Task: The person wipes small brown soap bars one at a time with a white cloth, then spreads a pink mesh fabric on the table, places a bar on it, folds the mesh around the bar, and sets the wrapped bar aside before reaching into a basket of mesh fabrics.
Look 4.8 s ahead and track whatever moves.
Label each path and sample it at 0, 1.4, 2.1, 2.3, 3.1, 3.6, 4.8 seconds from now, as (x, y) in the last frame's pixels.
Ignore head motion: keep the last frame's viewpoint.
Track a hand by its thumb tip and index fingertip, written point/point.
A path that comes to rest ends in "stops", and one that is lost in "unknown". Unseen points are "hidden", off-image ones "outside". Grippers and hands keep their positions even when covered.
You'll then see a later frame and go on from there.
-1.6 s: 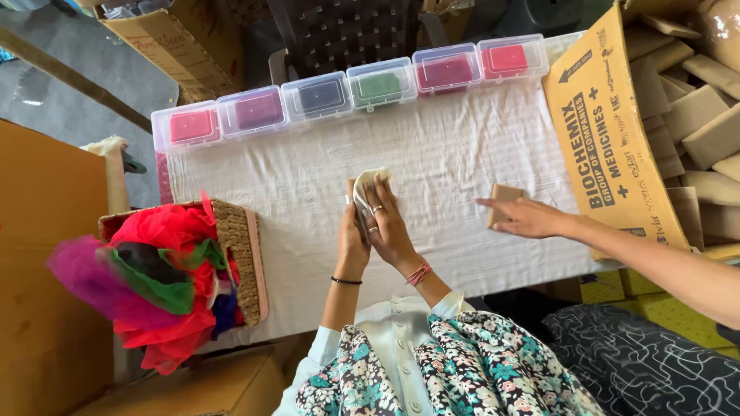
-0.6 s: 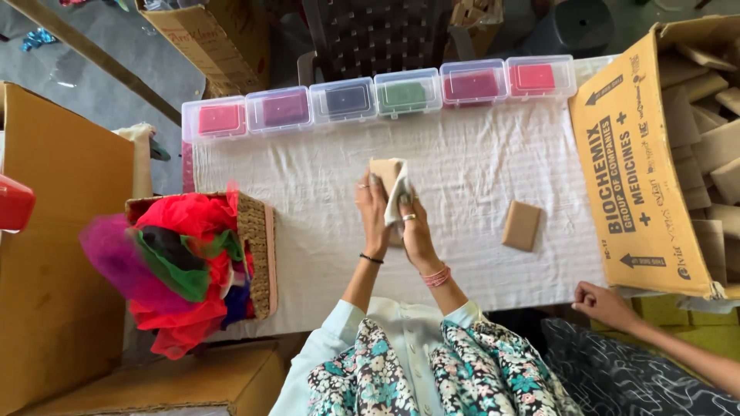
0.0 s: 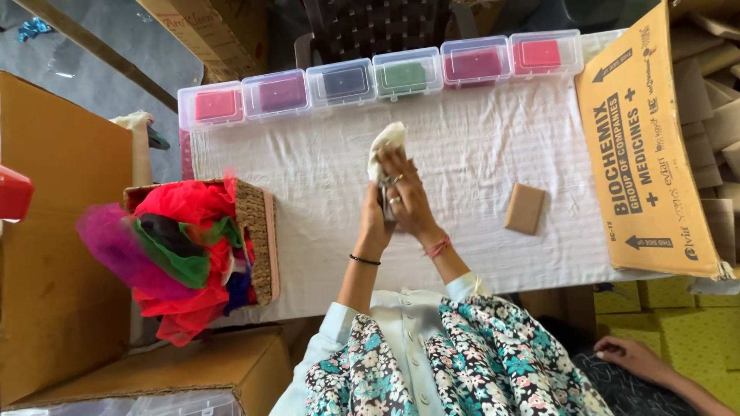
white cloth: (386, 144) (385, 163) (415, 155) (399, 175) (379, 165) (380, 166) (385, 143)
brown soap bar: (384, 191) (383, 188) (377, 175) (384, 165) (365, 160) (368, 155) (377, 151)
left hand: (373, 181)/(393, 170) (372, 179)/(387, 167) (361, 169)/(376, 180) (372, 167)/(384, 178) (357, 170)/(381, 159) (356, 164)/(386, 153) (368, 161)/(389, 147)
right hand: (390, 182)/(378, 153) (391, 167)/(403, 136) (440, 135)/(420, 142) (402, 171)/(399, 156) (378, 191)/(372, 162) (377, 199)/(369, 167) (389, 148)/(384, 117)

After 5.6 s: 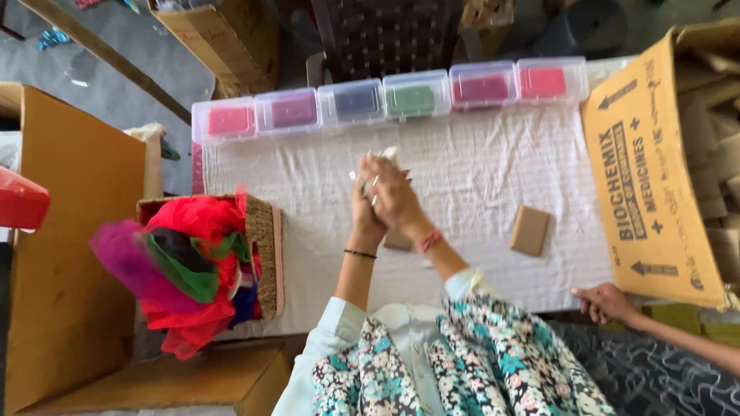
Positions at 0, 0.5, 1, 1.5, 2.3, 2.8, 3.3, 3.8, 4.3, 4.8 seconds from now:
white cloth: (379, 162) (417, 164) (400, 175) (388, 186) (400, 208) (450, 233) (414, 189) (378, 206) (380, 200) (384, 189)
brown soap bar: (394, 184) (400, 190) (393, 181) (377, 181) (383, 201) (464, 194) (454, 192) stops
brown soap bar: (397, 239) (397, 239) (397, 239) (397, 239) (397, 239) (410, 216) (416, 209) (390, 191) (393, 190) (399, 216)
left hand: (352, 177)/(384, 163) (380, 185)/(394, 181) (392, 199)/(383, 179) (367, 187)/(387, 178) (367, 203)/(382, 198) (416, 235)/(401, 209) (386, 210)/(397, 196) (356, 205)/(377, 196) (364, 209)/(388, 196) (370, 214)/(387, 202)
right hand: (374, 187)/(361, 165) (420, 167)/(418, 150) (407, 190)/(397, 178) (397, 214)/(390, 182) (408, 213)/(408, 195) (460, 223)/(457, 214) (410, 208)/(413, 188) (384, 236)/(377, 213) (383, 233)/(375, 219) (393, 221)/(383, 195)

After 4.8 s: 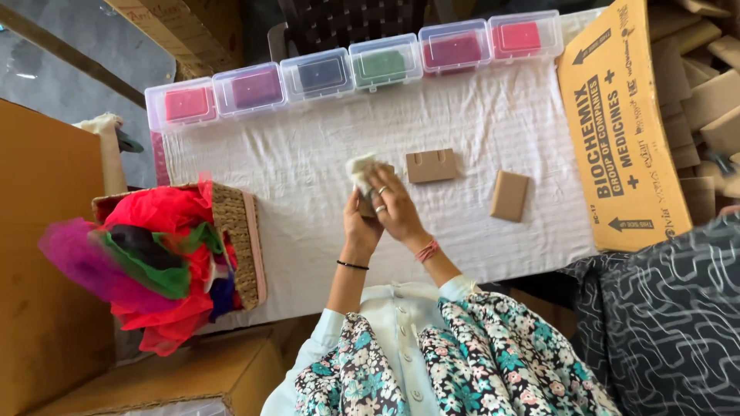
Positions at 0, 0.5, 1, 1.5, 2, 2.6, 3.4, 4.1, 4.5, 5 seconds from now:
white cloth: (362, 170) (445, 110) (382, 158) (341, 170) (351, 166) (383, 155) (377, 149) (394, 147) (390, 145) (395, 187)
brown soap bar: (368, 199) (377, 186) (376, 187) (361, 167) (369, 165) (375, 189) (369, 184) (381, 180) (391, 189) (379, 173)
left hand: (351, 197)/(368, 183) (355, 183)/(376, 175) (362, 184)/(377, 172) (339, 181)/(355, 166) (341, 176)/(363, 162) (358, 180)/(376, 173) (360, 175)/(379, 163) (363, 179)/(386, 167) (376, 186)/(381, 176) (370, 184)/(364, 167)
right hand: (373, 202)/(361, 175) (466, 110)/(515, 72) (385, 179)/(385, 152) (366, 224)/(345, 184) (363, 205)/(354, 174) (382, 187)/(381, 156) (375, 184)/(373, 153) (383, 183)/(385, 157) (396, 157)/(400, 134) (402, 192)/(390, 193)

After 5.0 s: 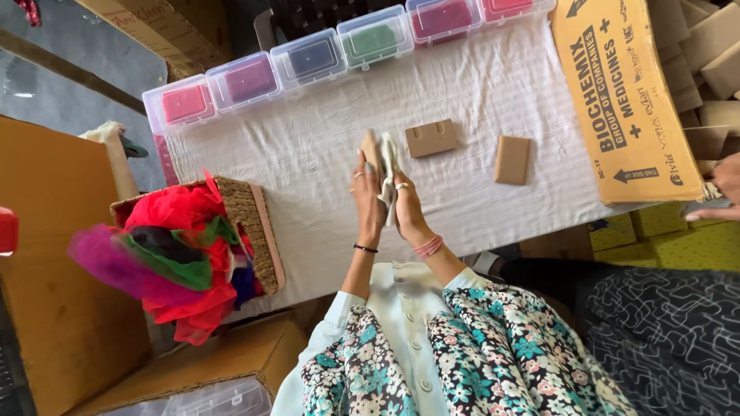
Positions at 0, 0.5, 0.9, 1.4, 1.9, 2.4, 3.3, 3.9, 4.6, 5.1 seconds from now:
white cloth: (390, 168) (395, 134) (357, 148) (368, 161) (387, 156) (359, 155) (382, 122) (343, 123) (340, 123) (352, 131)
brown soap bar: (371, 156) (383, 171) (383, 166) (383, 159) (382, 181) (379, 151) (377, 163) (359, 147) (343, 140) (330, 134)
left hand: (364, 168)/(356, 152) (371, 174)/(394, 170) (374, 172)/(382, 151) (361, 171)/(378, 158) (359, 168)/(383, 159) (352, 168)/(378, 147) (358, 161)/(387, 150) (334, 146)/(360, 121) (332, 145)/(360, 117) (326, 143)/(362, 122)
right hand: (398, 173)/(386, 174) (392, 160)/(391, 132) (376, 168)/(370, 135) (382, 170)/(391, 135) (402, 153)/(395, 131) (370, 189)/(366, 161) (374, 160)/(376, 127) (348, 173)/(352, 142) (350, 166)/(342, 127) (367, 184)/(353, 139)

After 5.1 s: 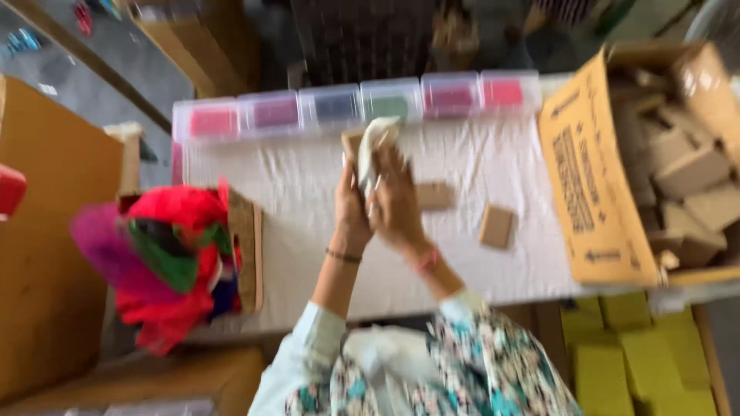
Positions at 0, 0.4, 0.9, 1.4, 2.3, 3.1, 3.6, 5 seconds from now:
white cloth: (375, 144) (362, 139) (378, 137) (393, 161) (379, 135) (368, 149) (369, 131) (416, 112)
brown soap bar: (353, 148) (349, 140) (363, 163) (371, 166) (368, 172) (350, 169) (361, 178) (371, 169)
left hand: (348, 154)/(381, 144) (344, 153)/(378, 137) (352, 158)/(383, 149) (347, 160)/(364, 156) (356, 169)/(378, 161) (339, 167)/(366, 155) (345, 169)/(373, 158) (346, 155)/(378, 144)
right hand: (378, 193)/(374, 150) (373, 191)/(367, 147) (380, 168)/(378, 128) (397, 169)/(388, 159) (381, 155)/(387, 120) (366, 181)/(370, 141) (370, 154)/(377, 114) (429, 121)/(423, 108)

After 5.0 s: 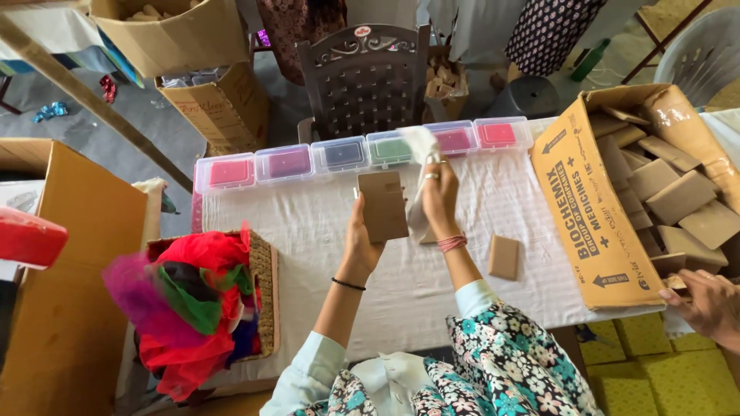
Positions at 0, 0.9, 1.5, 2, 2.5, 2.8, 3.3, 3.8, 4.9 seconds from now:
white cloth: (421, 156) (361, 197) (386, 199) (361, 218) (395, 217) (393, 208) (367, 217) (371, 231) (385, 249)
brown soap bar: (383, 206) (359, 186) (385, 217) (357, 205) (350, 217) (374, 222) (362, 205) (368, 211) (377, 219)
left hand: (360, 194)/(389, 184) (354, 207)/(379, 192) (367, 214)/(386, 201) (339, 213)/(362, 195) (330, 218)/(357, 203) (352, 222)/(372, 212) (358, 225)/(375, 214) (353, 222)/(376, 210) (367, 226)/(357, 210)
right hand: (432, 163)/(426, 152) (370, 221)/(364, 193) (401, 182)/(420, 160) (390, 229)/(379, 217) (406, 216)/(403, 208) (395, 206)/(398, 199) (377, 242)/(370, 234) (375, 258)/(368, 245) (390, 253)/(387, 239)

